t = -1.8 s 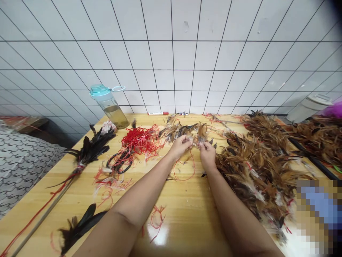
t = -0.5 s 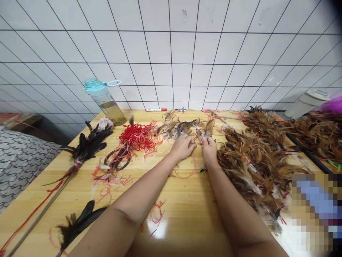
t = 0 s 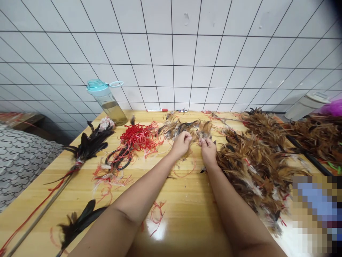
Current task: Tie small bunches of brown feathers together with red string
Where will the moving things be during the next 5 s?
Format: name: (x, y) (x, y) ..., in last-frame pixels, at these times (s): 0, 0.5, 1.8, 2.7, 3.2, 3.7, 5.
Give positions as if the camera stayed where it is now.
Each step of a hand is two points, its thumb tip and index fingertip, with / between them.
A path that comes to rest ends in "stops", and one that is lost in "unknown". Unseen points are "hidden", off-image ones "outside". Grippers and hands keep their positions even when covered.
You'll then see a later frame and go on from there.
small bunch of brown feathers: (205, 131) (198, 131) (194, 132) (205, 130) (210, 129) (206, 130) (200, 131)
left hand: (191, 139)/(191, 140) (196, 138)/(191, 139) (196, 140)/(193, 138) (196, 144)/(196, 143) (193, 142)/(193, 142) (189, 133)/(189, 134) (196, 137)/(195, 138)
right hand: (201, 139)/(199, 142) (196, 141)/(196, 146) (192, 143)/(192, 145) unknown

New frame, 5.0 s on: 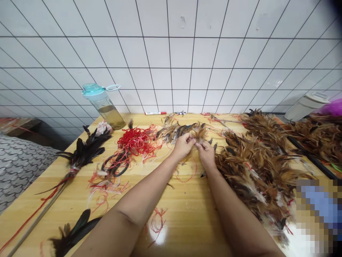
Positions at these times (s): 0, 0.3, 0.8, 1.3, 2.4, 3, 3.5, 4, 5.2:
small bunch of brown feathers: (199, 133) (212, 132) (216, 132) (213, 132) (201, 131) (199, 133) (195, 134) (204, 133) (205, 133)
left hand: (195, 140)/(194, 141) (193, 140)/(195, 138) (203, 142)/(197, 141) (192, 142)/(190, 142) (190, 142)/(187, 141) (188, 138)/(187, 140) (191, 141)/(190, 142) (192, 143)/(193, 143) (190, 146)/(189, 147)
right hand: (197, 143)/(198, 149) (206, 139)/(203, 142) (211, 138)/(208, 141) (208, 139)/(205, 141) (199, 142)/(197, 145) (197, 142)/(195, 145) (192, 145)/(191, 146) (200, 141)/(198, 143) unknown

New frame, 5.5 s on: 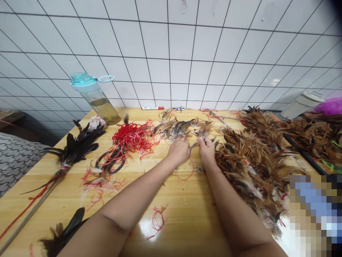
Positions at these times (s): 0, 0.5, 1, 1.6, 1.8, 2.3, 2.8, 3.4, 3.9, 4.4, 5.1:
small bunch of brown feathers: (204, 129) (198, 129) (192, 131) (187, 133) (186, 132) (186, 132) (206, 127) (200, 128) (203, 127) (202, 128) (197, 130)
left hand: (190, 147)/(189, 149) (191, 139)/(188, 140) (191, 141)/(187, 141) (193, 145)/(188, 144) (193, 145)/(188, 143) (191, 144)/(188, 139) (182, 135)/(182, 132) (184, 131)/(183, 128) (183, 136)/(184, 137) (185, 137)/(187, 139) (186, 138)/(187, 141)
right hand: (199, 137)/(198, 140) (195, 139)/(195, 143) (191, 142)/(191, 146) (189, 145)/(187, 149) (188, 145)/(185, 148) (188, 144)/(186, 150) (201, 135)/(199, 140) (197, 137)/(196, 142) (198, 136)/(197, 141) (198, 137)/(196, 141) (195, 140)/(195, 145)

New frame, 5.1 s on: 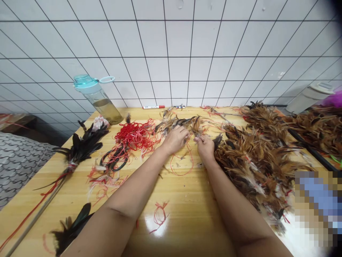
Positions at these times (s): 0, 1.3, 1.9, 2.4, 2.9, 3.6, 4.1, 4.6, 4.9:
left hand: (186, 135)/(188, 138) (194, 150)/(194, 150) (188, 139)/(189, 141) (189, 138)/(191, 140) (189, 133)/(190, 136) (190, 137)/(190, 139) (188, 134)/(189, 134) (182, 157)/(182, 157) (182, 133)/(182, 132)

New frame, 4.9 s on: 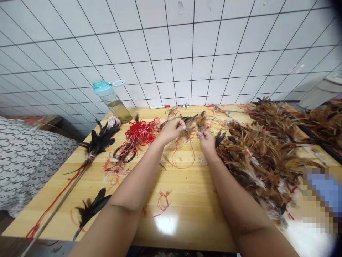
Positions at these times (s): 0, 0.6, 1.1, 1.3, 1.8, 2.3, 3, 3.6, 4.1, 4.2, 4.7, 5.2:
small bunch of brown feathers: (201, 122) (198, 124) (199, 123) (199, 124) (199, 124) (192, 128) (196, 125) (220, 112) (223, 118) (218, 119) (214, 122) (207, 122)
left hand: (185, 129)/(184, 129) (196, 131)/(193, 129) (196, 131)/(192, 129) (196, 131)/(192, 130) (198, 131)/(193, 129) (198, 135)/(193, 136) (197, 131)/(194, 131) (206, 129)/(208, 131) (200, 130)/(203, 132) (194, 132)/(199, 134) (198, 139)/(202, 140) (197, 132)/(198, 134)
right hand: (199, 133)/(198, 135) (196, 134)/(195, 134) (197, 133)/(199, 138) (197, 134)/(196, 136) (196, 134)/(196, 136) (194, 138)/(195, 143) (196, 133)/(197, 139) (214, 122)/(213, 128) (218, 125)/(215, 131) (215, 126)/(213, 131) (213, 130)/(211, 135) (208, 132)/(207, 136)

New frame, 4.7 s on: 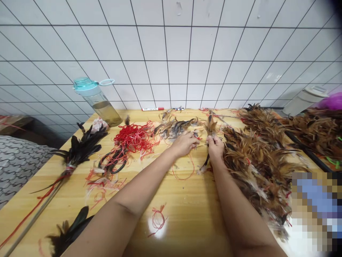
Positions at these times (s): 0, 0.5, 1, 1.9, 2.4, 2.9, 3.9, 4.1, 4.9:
small bunch of brown feathers: (211, 127) (204, 127) (200, 129) (204, 127) (199, 128) (197, 130) (208, 124) (206, 126) (196, 129)
left hand: (195, 145)/(198, 145) (193, 138)/(194, 139) (193, 138)/(195, 140) (198, 146)/(198, 146) (193, 139)/(195, 140) (191, 135)/(192, 137) (192, 142)/(194, 142) (193, 147)/(195, 146) (191, 137)/(191, 139)
right hand: (209, 135)/(207, 140) (204, 137)/(203, 141) (202, 138)/(201, 143) (204, 136)/(203, 141) (202, 137)/(202, 142) (199, 139)/(201, 145) (205, 133)/(205, 138) (204, 134)/(203, 139) (199, 138)/(199, 143)

